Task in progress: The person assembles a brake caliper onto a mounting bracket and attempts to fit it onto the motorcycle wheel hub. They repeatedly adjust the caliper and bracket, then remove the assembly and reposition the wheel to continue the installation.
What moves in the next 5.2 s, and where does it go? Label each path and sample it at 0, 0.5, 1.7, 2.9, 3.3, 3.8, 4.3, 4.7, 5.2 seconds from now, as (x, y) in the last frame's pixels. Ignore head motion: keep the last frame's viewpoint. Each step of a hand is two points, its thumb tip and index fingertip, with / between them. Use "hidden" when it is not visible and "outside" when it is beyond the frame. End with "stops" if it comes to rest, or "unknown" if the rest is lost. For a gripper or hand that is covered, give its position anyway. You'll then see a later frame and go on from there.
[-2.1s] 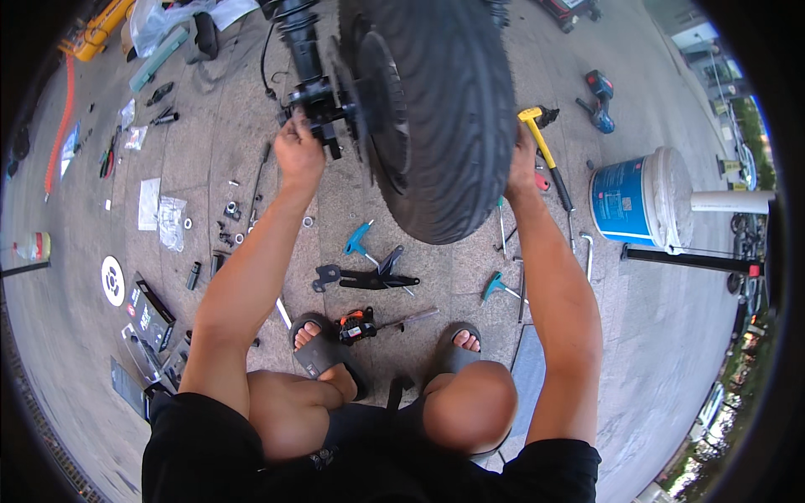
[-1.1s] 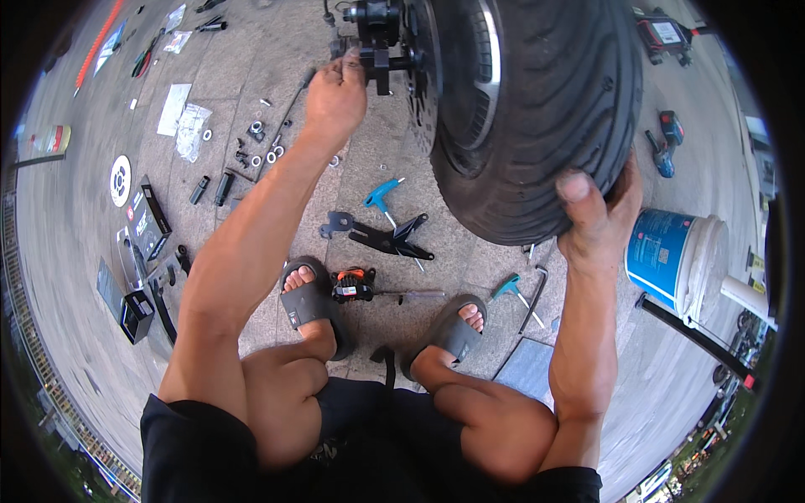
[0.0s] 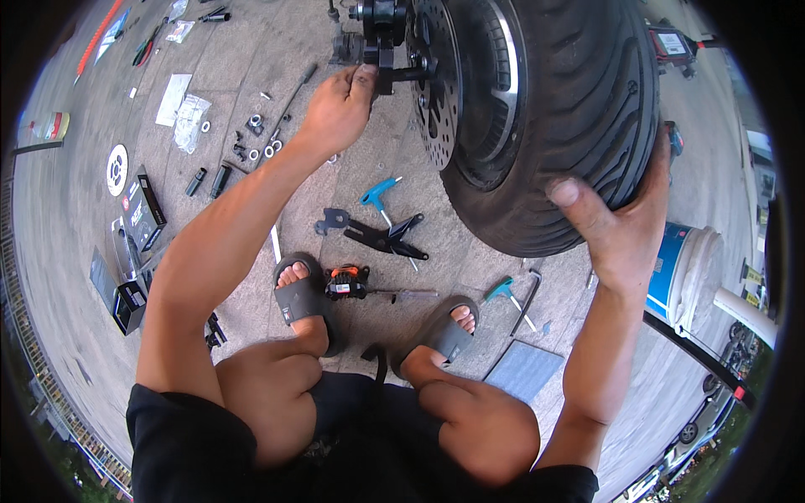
black wheel with hub motor and brake disc: (541, 107) (538, 117) (526, 96) (519, 72) (520, 76) (531, 67) (556, 94) stops
black forked caliper mounting bracket: (394, 239) (394, 239) (376, 205) (336, 175) (338, 175) (341, 130) (359, 111) (351, 139) (384, 144)
left hand: (367, 71)/(366, 92) (379, 66)/(377, 88) (364, 209)/(391, 201) (340, 180)/(323, 158) (353, 185)/(324, 174) (331, 129)/(354, 124) (336, 105)/(368, 101) (339, 148)/(356, 134) (363, 161)/(387, 146)
right hand: (547, 193)/(638, 106) (576, 148)/(648, 102) (618, 155)/(660, 111) (635, 137)/(643, 84) (648, 150)/(648, 105) (617, 140)/(637, 87) (603, 126)/(622, 75) (606, 110)/(622, 68) (611, 140)/(624, 71)

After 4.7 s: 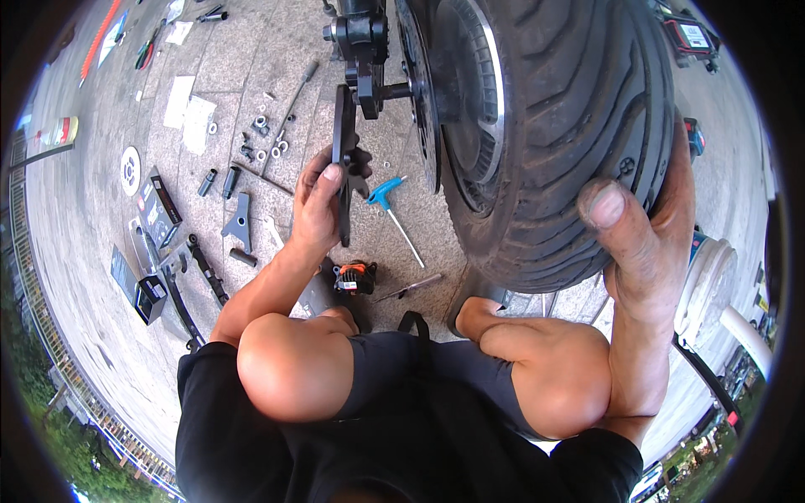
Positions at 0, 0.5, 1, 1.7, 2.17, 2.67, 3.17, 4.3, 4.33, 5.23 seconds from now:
black wheel with hub motor and brake disc: (547, 126) (551, 129) (549, 135) (548, 139) (546, 131) (541, 116) (547, 130) (579, 97) (574, 96) (524, 68)
black forked caliper mounting bracket: (343, 161) (371, 173) (376, 167) (380, 164) (384, 201) (383, 167) (380, 157) (375, 187) (381, 193) (363, 154)
left hand: (333, 168)/(354, 145) (353, 190)/(382, 162) (375, 167)/(391, 144) (371, 165)/(388, 144) (359, 177)/(387, 191) (361, 128)/(410, 152) (372, 123)/(407, 136) (384, 162)/(390, 176) (391, 168)/(395, 180) (351, 123)/(373, 130)
right hand: (591, 188)/(637, 91) (594, 215)/(638, 96) (599, 193)/(635, 102) (603, 213)/(629, 96) (593, 208)/(627, 85) (578, 186)/(638, 90) (594, 190)/(634, 86) (569, 163)/(630, 62) (563, 156)/(625, 62) (589, 135)/(634, 54)

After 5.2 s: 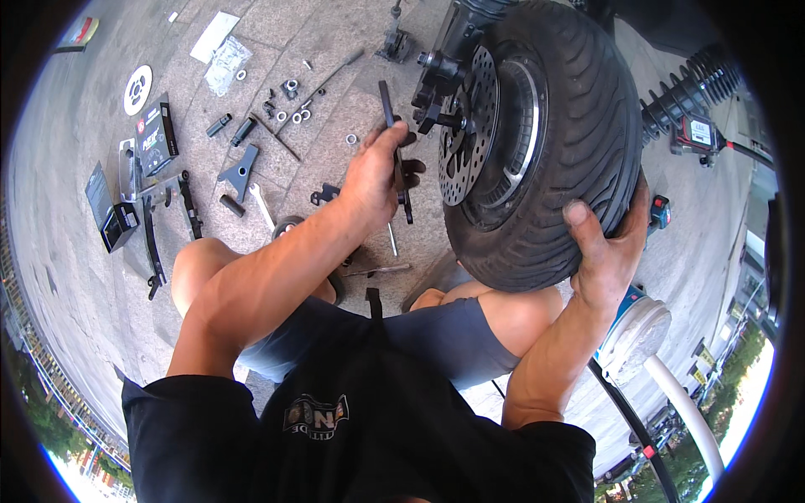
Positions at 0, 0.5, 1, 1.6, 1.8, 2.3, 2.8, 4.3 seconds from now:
black wheel with hub motor and brake disc: (546, 145) (547, 160) (549, 165) (551, 171) (551, 173) (550, 176) stops
black forked caliper mounting bracket: (396, 151) (402, 150) (404, 148) (417, 161) (417, 158) (422, 156) (438, 160) (454, 168)
left hand: (399, 125)/(409, 135) (400, 116)/(416, 128) (393, 125)/(415, 136) (408, 138)/(434, 152) (407, 128)/(431, 147) (420, 125)/(448, 150) (444, 132)/(459, 148) (467, 136)/(471, 143)
right hand: (571, 202)/(622, 156) (548, 218)/(610, 157) (557, 226)/(616, 162) (553, 227)/(618, 165) (554, 231)/(615, 165) (548, 224)/(611, 164) (544, 214)/(608, 160) (569, 196)/(614, 151)

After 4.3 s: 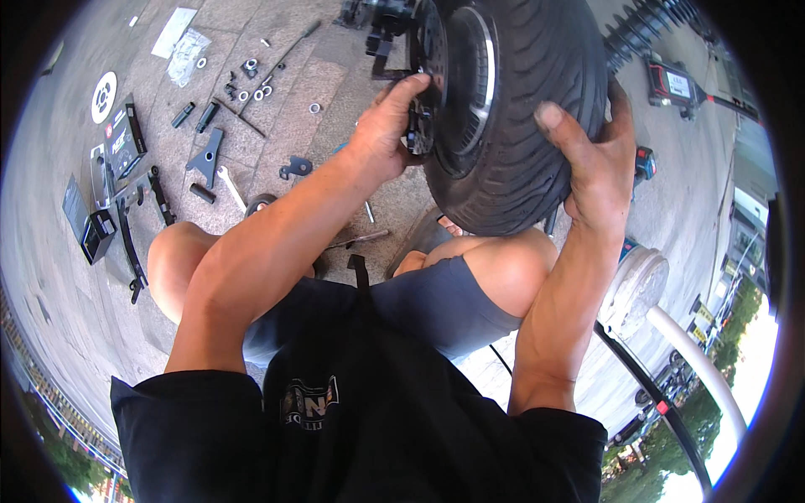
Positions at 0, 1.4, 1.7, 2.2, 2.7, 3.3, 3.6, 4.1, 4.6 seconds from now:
black wheel with hub motor and brake disc: (512, 98) (505, 77) (506, 72) (509, 54) (490, 57) (491, 61) (495, 60) (507, 63) (503, 80)
black forked caliper mounting bracket: (416, 111) (390, 84) (393, 78) (390, 67) (394, 82) (398, 81) (393, 81) (388, 75) (387, 76)
left hand: (425, 72)/(433, 87) (413, 56)/(398, 66) (420, 42)/(396, 64) (407, 66)/(383, 53) (394, 94)/(388, 92) (406, 91)/(405, 96) (403, 88)/(402, 96) (395, 83)/(390, 100) (392, 84)/(379, 103)
right hand: (540, 104)/(584, 69) (537, 52)/(578, 45) (543, 64)/(587, 43) (545, 92)/(597, 52) (563, 98)/(597, 60) (570, 109)/(600, 78) (561, 115)/(602, 81) (544, 115)/(594, 68) (560, 111)/(593, 67)

